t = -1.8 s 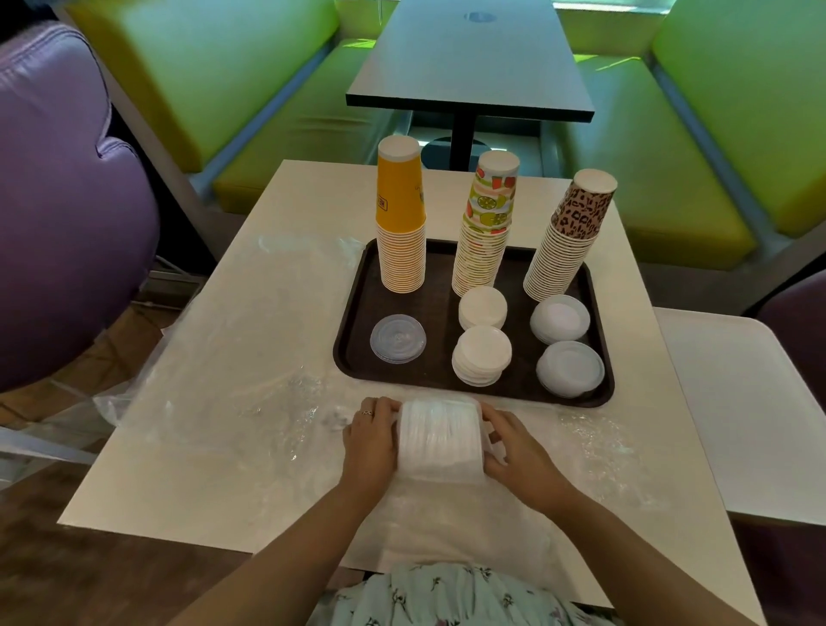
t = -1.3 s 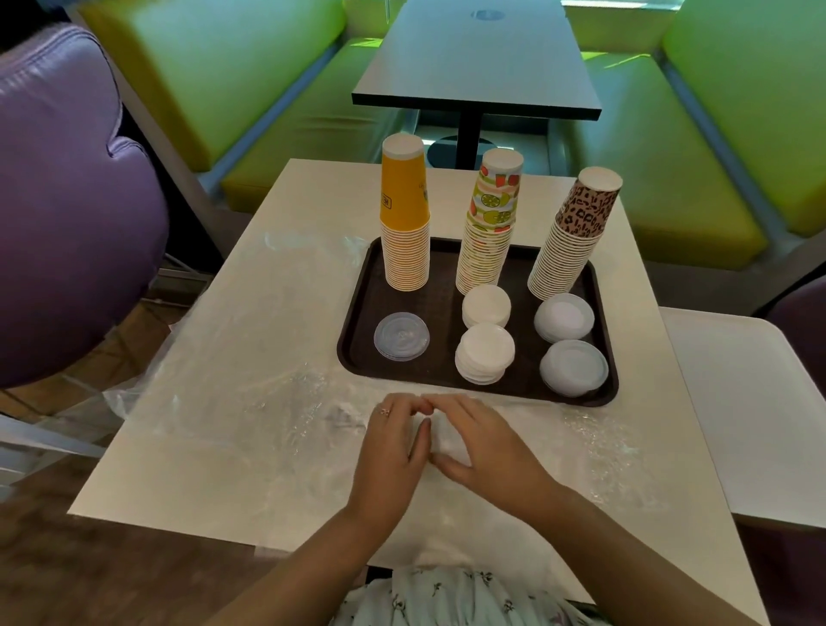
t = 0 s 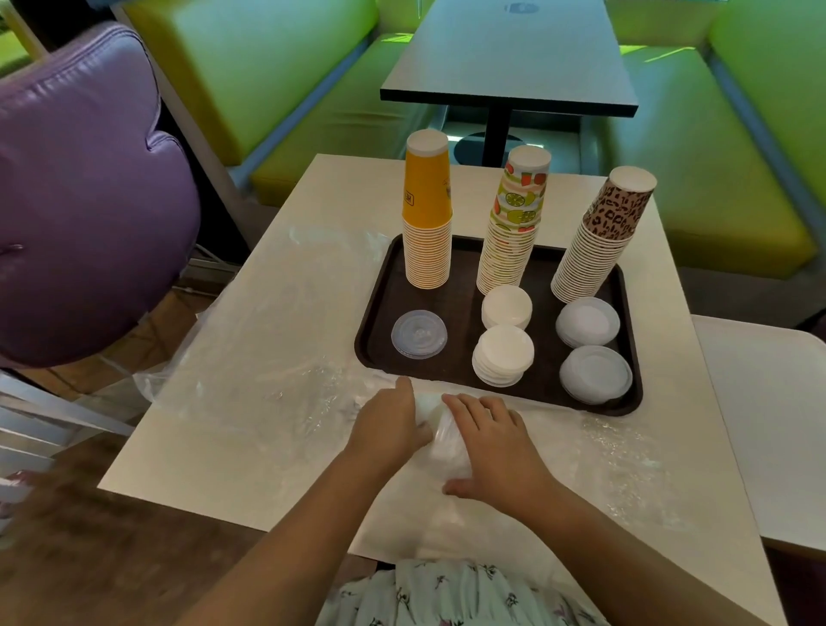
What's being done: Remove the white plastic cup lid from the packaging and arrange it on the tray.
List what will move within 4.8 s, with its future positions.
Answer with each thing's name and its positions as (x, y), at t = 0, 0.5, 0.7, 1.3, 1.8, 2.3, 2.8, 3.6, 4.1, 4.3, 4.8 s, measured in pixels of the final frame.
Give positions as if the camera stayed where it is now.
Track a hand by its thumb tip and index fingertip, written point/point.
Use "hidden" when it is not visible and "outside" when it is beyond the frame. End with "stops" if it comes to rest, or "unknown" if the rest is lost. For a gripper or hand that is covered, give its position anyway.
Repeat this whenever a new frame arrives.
stack of white plastic lids: (430, 417) (435, 413) (435, 410) (434, 409) (433, 406) (437, 399) (466, 340) (483, 346) (519, 324) (539, 323) (548, 336)
small stack of white lids: hidden hidden hidden hidden hidden hidden hidden hidden (424, 306) (431, 326) (428, 315)
thin plastic lid wrapper: (447, 449) (450, 446) (449, 443) (445, 445) (452, 436) (447, 444) (468, 451) stops
left hand: (431, 415)/(410, 387) (434, 414)/(417, 402) (437, 415)/(418, 380) (438, 406)/(432, 392) (420, 406)/(414, 384) (431, 389)/(428, 376) (487, 367)/(454, 306) (484, 376)/(484, 292) (441, 328)/(420, 275) (442, 352)/(427, 298) (432, 343)/(403, 285)
right hand: (434, 477)/(442, 385) (436, 479)/(446, 383) (437, 478)/(442, 382) (424, 482)/(443, 378) (440, 459)/(457, 373) (441, 411)/(461, 358) (466, 351)/(477, 302) (503, 324)/(467, 321) (548, 306)/(502, 296) (570, 304)/(523, 294) (570, 313)/(532, 308)

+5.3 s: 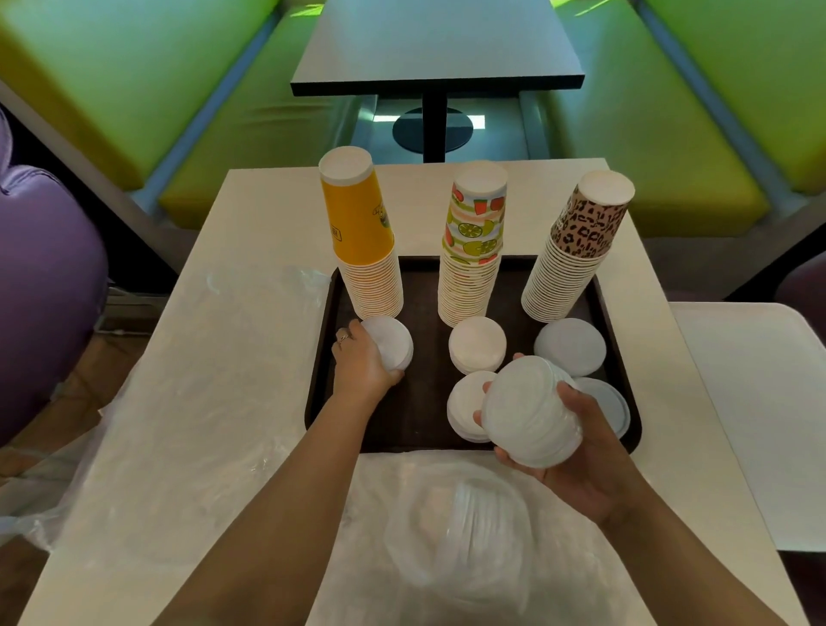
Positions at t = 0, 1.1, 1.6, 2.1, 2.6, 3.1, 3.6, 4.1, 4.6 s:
stack of white plastic lids: (532, 412) (514, 427) (553, 428) (551, 424) (432, 397) (370, 396) (373, 403) (368, 416) (368, 416)
second stack of white plastic lids: (483, 529) (483, 529) (483, 529) (483, 529) (483, 529) (483, 529) (483, 529) (477, 522) (472, 515)
thin plastic lid wrapper: (460, 534) (460, 534) (460, 534) (460, 534) (460, 534) (460, 534) (460, 534) (460, 534) (490, 520)
left hand: (405, 369)/(355, 320) (446, 421)/(423, 327) (406, 431)/(350, 367) (432, 412)/(361, 335) (406, 391)/(397, 362) (346, 385)/(341, 365) (366, 385)/(353, 357) (485, 506)/(447, 477) (505, 555)/(452, 476)
right hand: (555, 398)/(508, 363) (530, 403)/(474, 366) (579, 407)/(512, 365) (575, 395)/(511, 366) (447, 370)/(449, 363) (388, 387)/(393, 365) (390, 389)/(403, 355) (480, 461)/(476, 417) (502, 522)/(504, 508)

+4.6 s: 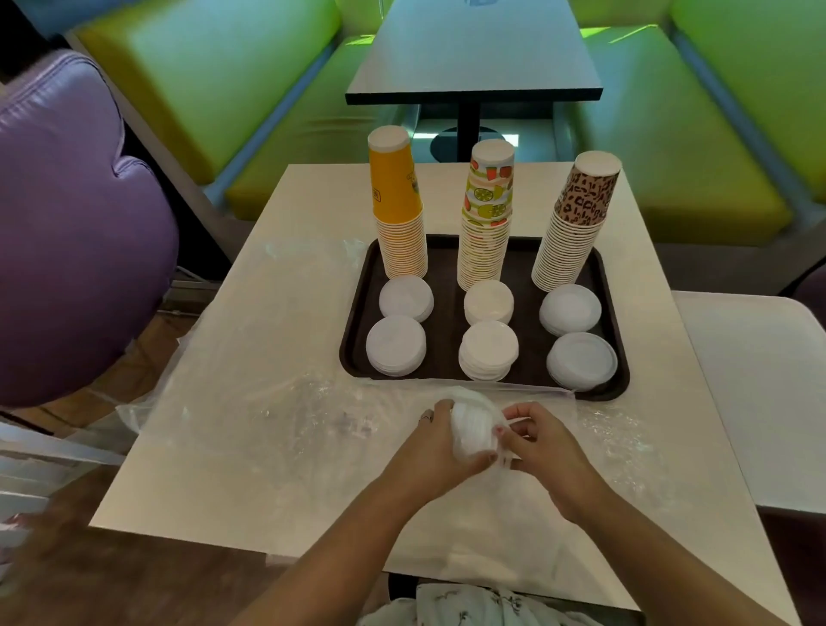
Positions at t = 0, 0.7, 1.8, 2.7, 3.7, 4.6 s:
second stack of white plastic lids: (472, 428) (455, 405) (404, 377) (483, 362) (501, 337) (509, 335)
thin plastic lid wrapper: (488, 439) (479, 432) (463, 438) (471, 456) stops
left hand: (496, 452)/(458, 397) (471, 432)/(443, 369) (393, 382)/(383, 367) (483, 394)/(458, 348) (423, 336)/(399, 274) (426, 362)/(391, 287)
right hand: (495, 426)/(498, 416) (496, 428)/(468, 391) (499, 441)/(484, 415) (498, 365)/(466, 334) (530, 318)/(494, 299) (544, 318)/(504, 297)

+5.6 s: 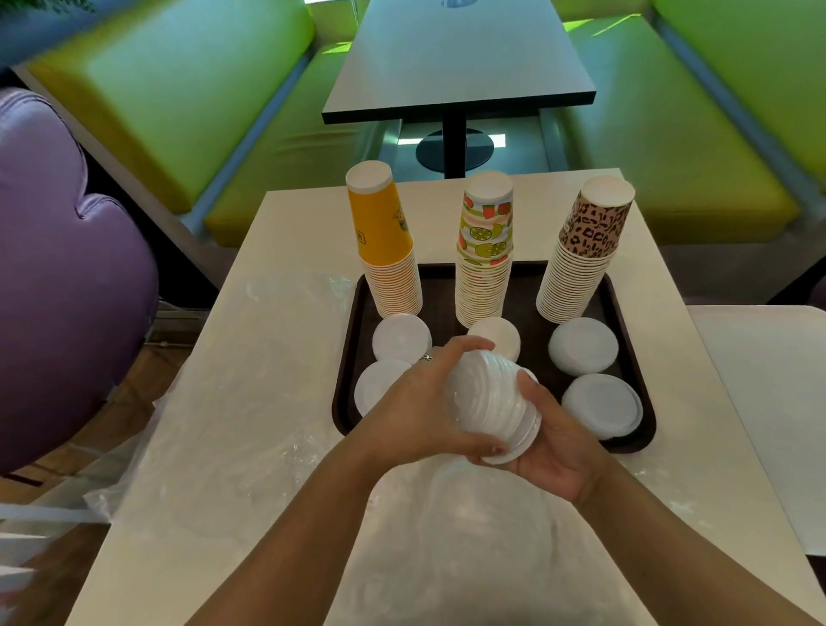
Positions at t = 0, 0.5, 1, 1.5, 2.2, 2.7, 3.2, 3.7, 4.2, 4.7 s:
second stack of white plastic lids: (493, 405) (502, 394) (518, 387) (511, 382) (490, 409) (488, 418) (491, 398) (431, 325) (396, 314) (400, 325)
left hand: (504, 439)/(492, 346) (460, 358)/(426, 294) (433, 341)/(383, 295) (439, 350)/(380, 301) (495, 450)/(502, 352) (424, 401)/(393, 320) (418, 413)/(386, 340) (395, 308)/(399, 299) (373, 303)/(367, 300) (377, 305)/(364, 288)
right hand: (522, 393)/(474, 370) (519, 374)/(473, 354) (540, 364)/(491, 350) (530, 359)/(485, 342) (520, 386)/(460, 372) (505, 382)/(492, 373) (516, 377)/(509, 358) (455, 319)/(454, 294) (417, 312)/(417, 292) (423, 314)/(434, 297)

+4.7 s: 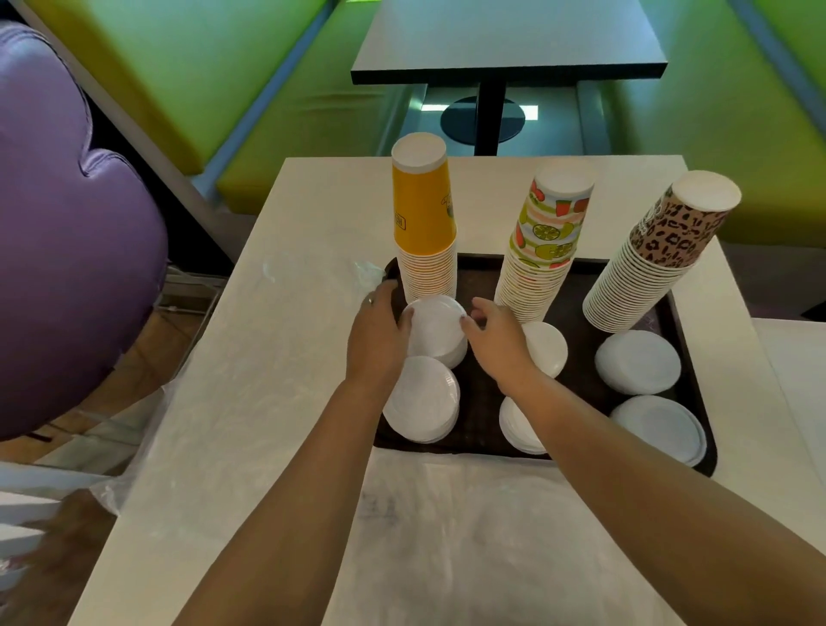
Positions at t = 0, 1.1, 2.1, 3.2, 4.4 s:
thin plastic lid wrapper: (519, 549) (522, 498) (546, 443) (670, 551) (658, 484)
left hand: (412, 302)/(397, 281) (529, 561)/(493, 500) (458, 457)/(468, 448) (550, 568)/(544, 414) (709, 489)/(652, 391)
right hand: (461, 314)/(472, 294) (564, 453)/(565, 424) (624, 483)/(597, 488) (811, 514)/(792, 523) (667, 530)/(683, 449)

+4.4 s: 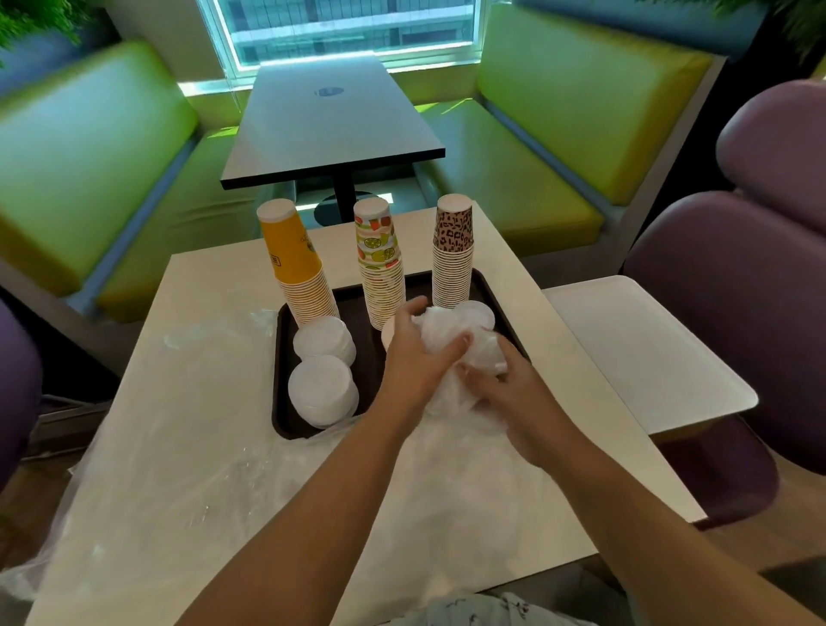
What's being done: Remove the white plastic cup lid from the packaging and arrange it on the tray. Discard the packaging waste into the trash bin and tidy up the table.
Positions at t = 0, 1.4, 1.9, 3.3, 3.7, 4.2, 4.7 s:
thin plastic lid wrapper: (460, 351) outside outside hidden hidden hidden hidden
clear plastic zip bag: (432, 510) (432, 510) (432, 510) (432, 510) (432, 510) (433, 481) (479, 399)
left hand: (469, 331)/(434, 296) outside outside (625, 411)/(632, 387) (457, 422)/(456, 390) (451, 430)/(415, 349) (431, 392)/(446, 386)
right hand: (455, 359)/(464, 327) outside outside (640, 415)/(636, 391) (486, 456)/(506, 411) (468, 425)/(463, 428) (531, 294)/(501, 298)

